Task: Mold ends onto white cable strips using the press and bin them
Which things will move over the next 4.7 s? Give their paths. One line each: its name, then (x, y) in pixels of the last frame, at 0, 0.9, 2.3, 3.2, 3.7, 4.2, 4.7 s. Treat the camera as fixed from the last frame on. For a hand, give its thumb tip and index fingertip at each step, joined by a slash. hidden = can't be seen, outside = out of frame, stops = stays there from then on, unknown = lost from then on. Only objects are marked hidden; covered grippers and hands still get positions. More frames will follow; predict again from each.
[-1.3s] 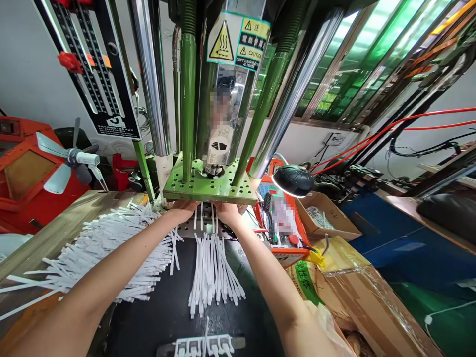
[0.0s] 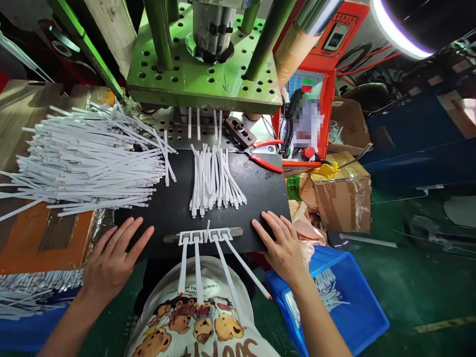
slotted metal jig bar: (203, 235) (209, 225) (209, 230) (209, 230) (209, 230) (205, 231) (209, 228)
white plastic molding runner: (206, 231) (200, 195) hidden hidden hidden hidden hidden
white cable strip: hidden hidden hidden hidden hidden (124, 265) (188, 245)
white cable strip: hidden hidden hidden hidden hidden (241, 208) (239, 261)
left hand: (131, 247)/(152, 231) (171, 231)/(180, 234) (129, 253)/(144, 240) (150, 178)/(160, 185) (79, 164)/(95, 156) (172, 235)/(181, 232) (198, 234)/(203, 233)
right hand: (267, 239)/(251, 222) (220, 170)/(209, 174) (299, 231)/(294, 218) (226, 172)/(226, 165) (173, 175)/(172, 174) (217, 236)/(221, 234) (216, 234)/(218, 238)

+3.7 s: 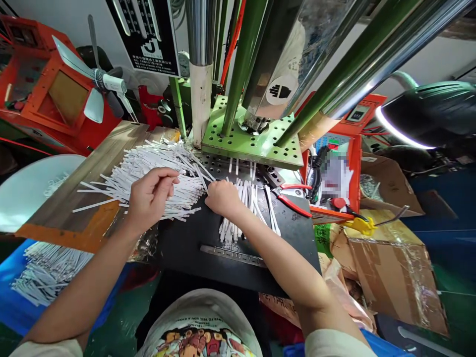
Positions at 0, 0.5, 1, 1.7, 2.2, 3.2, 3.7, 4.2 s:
white cable strip: hidden (189, 256) (230, 258) (227, 256) (230, 260) (237, 268) stops
white cable strip: hidden (279, 234) (274, 283) (259, 285) (259, 296) (265, 286) stops
white cable strip: hidden hidden hidden hidden hidden hidden (183, 208) (202, 281)
left hand: (171, 178)/(178, 175) (209, 249)/(218, 248) (229, 256)/(234, 256) (227, 257)/(231, 257) (226, 258)/(230, 256) (196, 209)/(195, 212) (183, 204)/(191, 197) (218, 255)/(224, 255)
right hand: (211, 198)/(210, 197) (250, 260)/(251, 260) (245, 261)/(246, 266) (241, 263)/(245, 271) (241, 262)/(247, 271) (221, 203)/(225, 203) (225, 186)/(224, 184) (269, 253)/(265, 256)

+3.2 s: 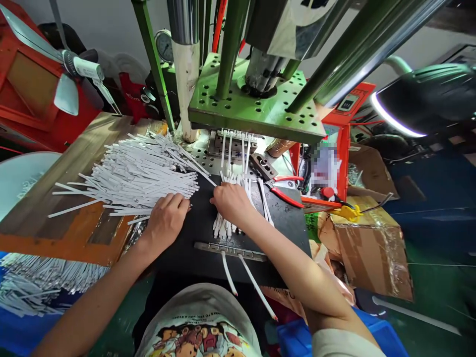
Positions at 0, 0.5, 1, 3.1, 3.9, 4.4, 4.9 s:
slotted metal jig bar: (237, 135) (237, 135) (237, 135) (299, 259) (237, 259) stops
slotted metal jig bar: (230, 252) (230, 252) (234, 251) (221, 235) (241, 139) (240, 136) (240, 133)
white plastic molding runner: (237, 132) (237, 132) (237, 132) (306, 256) (239, 256) stops
white cable strip: (223, 152) (223, 152) (223, 152) (316, 307) hidden hidden (232, 276)
white cable strip: (230, 154) (230, 154) (230, 154) (332, 318) hidden hidden (245, 288)
white cable strip: (243, 156) (243, 156) (243, 156) (370, 326) hidden hidden (275, 294)
white cable strip: (248, 158) (248, 158) (248, 158) (387, 335) hidden hidden (284, 305)
white cable strip: (228, 275) (228, 275) (228, 275) (228, 275) (232, 158) (231, 155) (230, 153)
white cable strip: (257, 288) (257, 288) (257, 288) (257, 288) (249, 161) (245, 157) (242, 154)
white cable strip: hidden (171, 207) (197, 280) (201, 248) (221, 160) (222, 157) (222, 155)
white cable strip: hidden hidden (266, 247) (235, 258) (252, 165) (250, 161) (248, 157)
left hand: (187, 206)/(186, 209) (171, 203)/(180, 195) (211, 252)/(217, 251) (190, 235)/(202, 226) (219, 146)/(221, 137) unknown
right hand: (213, 199)/(217, 197) (216, 180)/(215, 179) (262, 246)/(258, 249) (339, 267)/(316, 252) (259, 153)/(253, 145) unknown

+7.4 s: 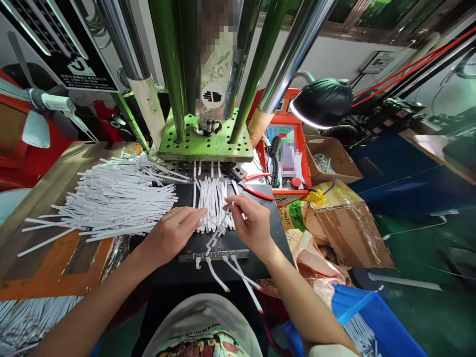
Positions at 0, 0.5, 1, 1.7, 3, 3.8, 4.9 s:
white plastic molding runner: (219, 230) (265, 246) hidden hidden hidden hidden hidden
white cable strip: hidden hidden hidden hidden (195, 275) (213, 277) (213, 277)
white cable strip: hidden hidden hidden hidden (242, 259) (234, 273) (234, 273)
right hand: (236, 205)/(227, 203) (301, 242)/(294, 230) (292, 261)/(288, 248) (242, 206)/(245, 207) (228, 261)/(222, 259) (180, 194)/(178, 196) (237, 262)/(229, 261)

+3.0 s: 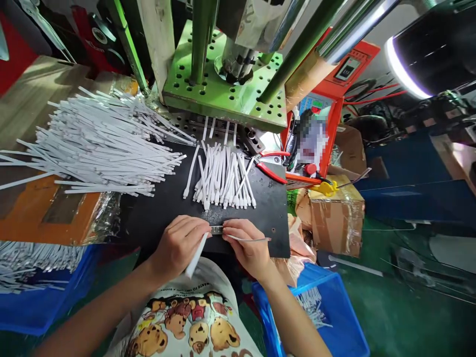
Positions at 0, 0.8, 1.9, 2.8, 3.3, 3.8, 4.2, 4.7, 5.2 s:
slotted metal jig bar: (216, 230) (213, 230) (212, 230) (210, 230) (210, 230) (202, 225) (186, 169) hidden hidden
slotted metal jig bar: hidden hidden (227, 94) (230, 112) (232, 121) (275, 232) (207, 225) stops
white plastic molding runner: hidden hidden (228, 90) (231, 114) (232, 125) (284, 232) (210, 221) stops
white cable strip: (213, 128) (213, 128) (213, 128) (213, 128) (240, 181) (278, 255) (204, 245) stops
white cable strip: (227, 133) (227, 133) (227, 133) (227, 133) (253, 184) (287, 251) (229, 253) stops
white cable strip: (235, 135) (235, 135) (235, 135) (235, 135) (274, 189) (335, 274) (245, 251) stops
white cable strip: (196, 255) (218, 260) (218, 260) (218, 260) (218, 260) (198, 275) (154, 225) (195, 152) (214, 118)
white cable strip: (248, 239) (237, 251) (237, 251) (237, 251) (237, 251) (224, 255) (190, 220) (215, 155) (228, 121)
white cable strip: hidden hidden (166, 273) (191, 242) (191, 242) (170, 257) (132, 221) (173, 163) (201, 125)
white cable strip: hidden hidden (250, 253) (238, 247) (238, 247) (233, 247) (206, 221) (223, 164) (234, 126)
left hand: (205, 233)/(210, 231) (169, 149)/(170, 150) (194, 234)/(200, 232) unknown
right hand: (225, 234)/(221, 233) (180, 155)/(177, 157) (236, 237)/(228, 235) unknown

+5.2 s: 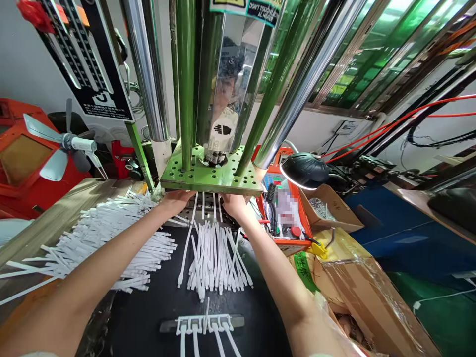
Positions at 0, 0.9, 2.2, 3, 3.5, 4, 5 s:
white plastic molding runner: (205, 317) (205, 317) (205, 317) (212, 286) (241, 301) hidden hidden
white cable strip: (214, 206) (213, 216) stops
right hand: (222, 195)/(217, 192) (248, 292)/(242, 275) outside/(246, 327) (224, 248)/(217, 250) (275, 282)/(264, 272) (317, 347)/(306, 324) (205, 248)/(205, 248)

